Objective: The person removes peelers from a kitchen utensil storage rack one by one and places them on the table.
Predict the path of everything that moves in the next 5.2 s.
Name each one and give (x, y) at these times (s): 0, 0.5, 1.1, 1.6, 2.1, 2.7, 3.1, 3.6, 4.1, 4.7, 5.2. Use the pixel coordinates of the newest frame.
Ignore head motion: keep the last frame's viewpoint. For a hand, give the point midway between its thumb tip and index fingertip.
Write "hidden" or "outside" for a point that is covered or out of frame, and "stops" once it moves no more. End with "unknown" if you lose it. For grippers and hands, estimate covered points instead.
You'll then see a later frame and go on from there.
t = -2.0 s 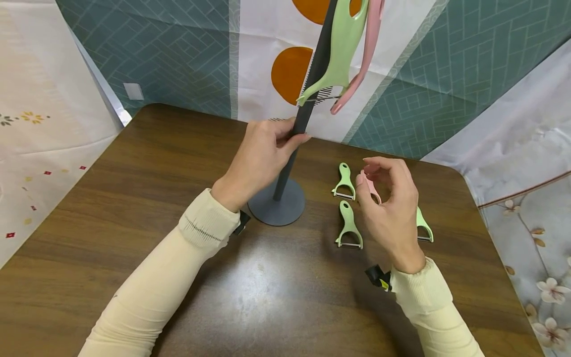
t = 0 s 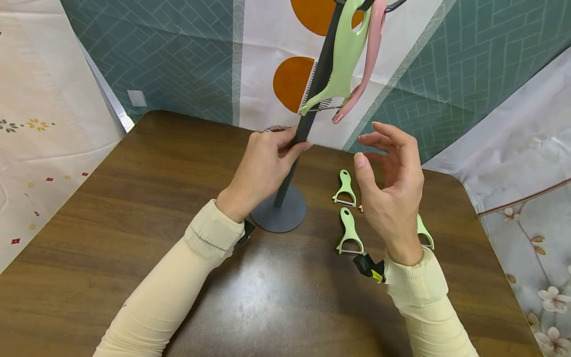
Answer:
pink peeler: (369, 63) (369, 63) (369, 63) (369, 63) (370, 61) (376, 63) (382, 61) (387, 63) (399, 67) (394, 87) (392, 100)
right hand: (365, 140) (365, 130) (357, 113) (351, 100) (348, 94) (352, 93) (357, 91) (365, 92) (371, 97) (368, 113) (369, 124)

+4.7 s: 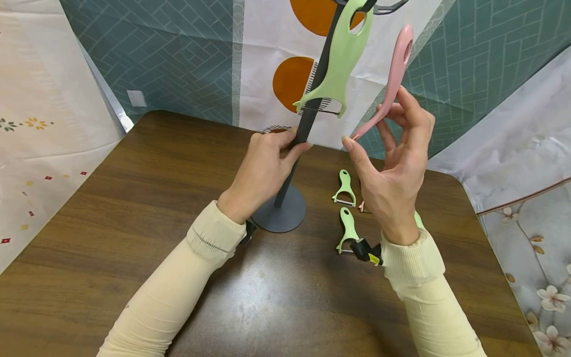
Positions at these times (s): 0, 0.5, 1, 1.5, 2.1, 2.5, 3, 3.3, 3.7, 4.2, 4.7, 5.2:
pink peeler: (393, 86) (392, 99) (393, 112) (390, 122) (387, 133) (385, 141) (386, 146) (387, 148) (388, 153) (388, 160) (385, 168) (383, 178)
right hand: (368, 112) (368, 122) (370, 133) (371, 143) (370, 150) (369, 157) (370, 162) (371, 163) (372, 166) (371, 173) (370, 181) (369, 189)

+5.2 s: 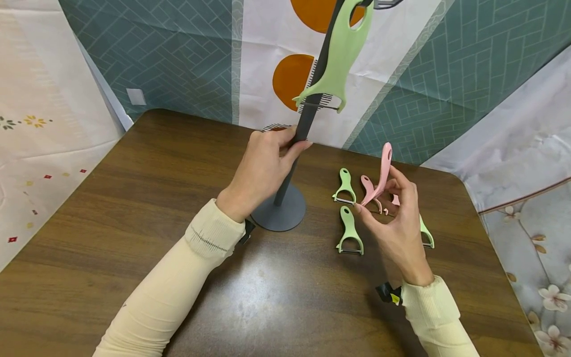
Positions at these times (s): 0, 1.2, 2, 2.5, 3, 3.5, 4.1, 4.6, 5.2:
pink peeler: (384, 177) (380, 192) (376, 201) (372, 208) (372, 214) (377, 218) (383, 230) (381, 234) (379, 235)
right hand: (369, 188) (369, 203) (365, 211) (364, 217) (365, 220) (369, 224) (374, 234) (374, 241) (372, 242)

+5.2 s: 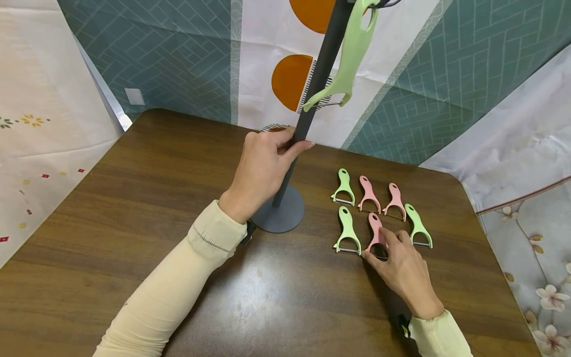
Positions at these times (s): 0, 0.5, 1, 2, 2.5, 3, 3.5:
right hand: (370, 242) (370, 241) (375, 236) (391, 196) (375, 185) (369, 170) (364, 161)

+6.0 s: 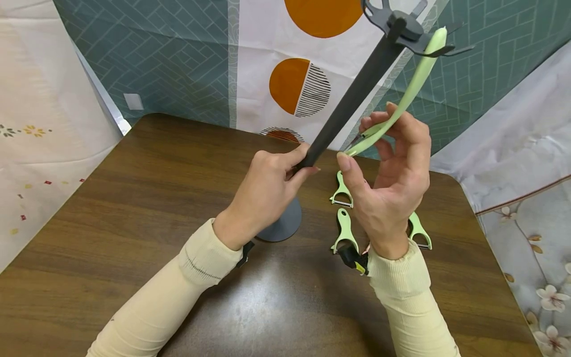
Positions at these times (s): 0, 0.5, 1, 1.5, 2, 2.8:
green peeler: (408, 99) (415, 96) (427, 95) (439, 96) (438, 100) (406, 131)
dark gray utensil rack: (321, 143) (320, 143) (321, 142) (322, 142) (313, 139) (304, 134)
left hand: (317, 166) (316, 165) (315, 166) (316, 166) (312, 161) (307, 153)
right hand: (365, 130) (369, 124) (378, 130) (392, 130) (391, 134) (375, 155)

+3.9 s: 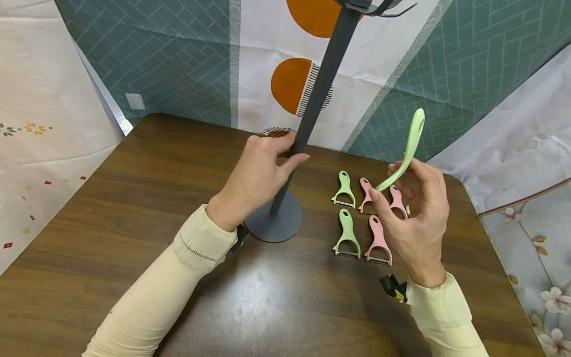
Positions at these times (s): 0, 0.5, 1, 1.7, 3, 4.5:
green peeler: (409, 155) (410, 166) (409, 172) (409, 181) (407, 197) (403, 212)
right hand: (385, 174) (388, 183) (387, 190) (390, 196) (392, 213) (389, 227)

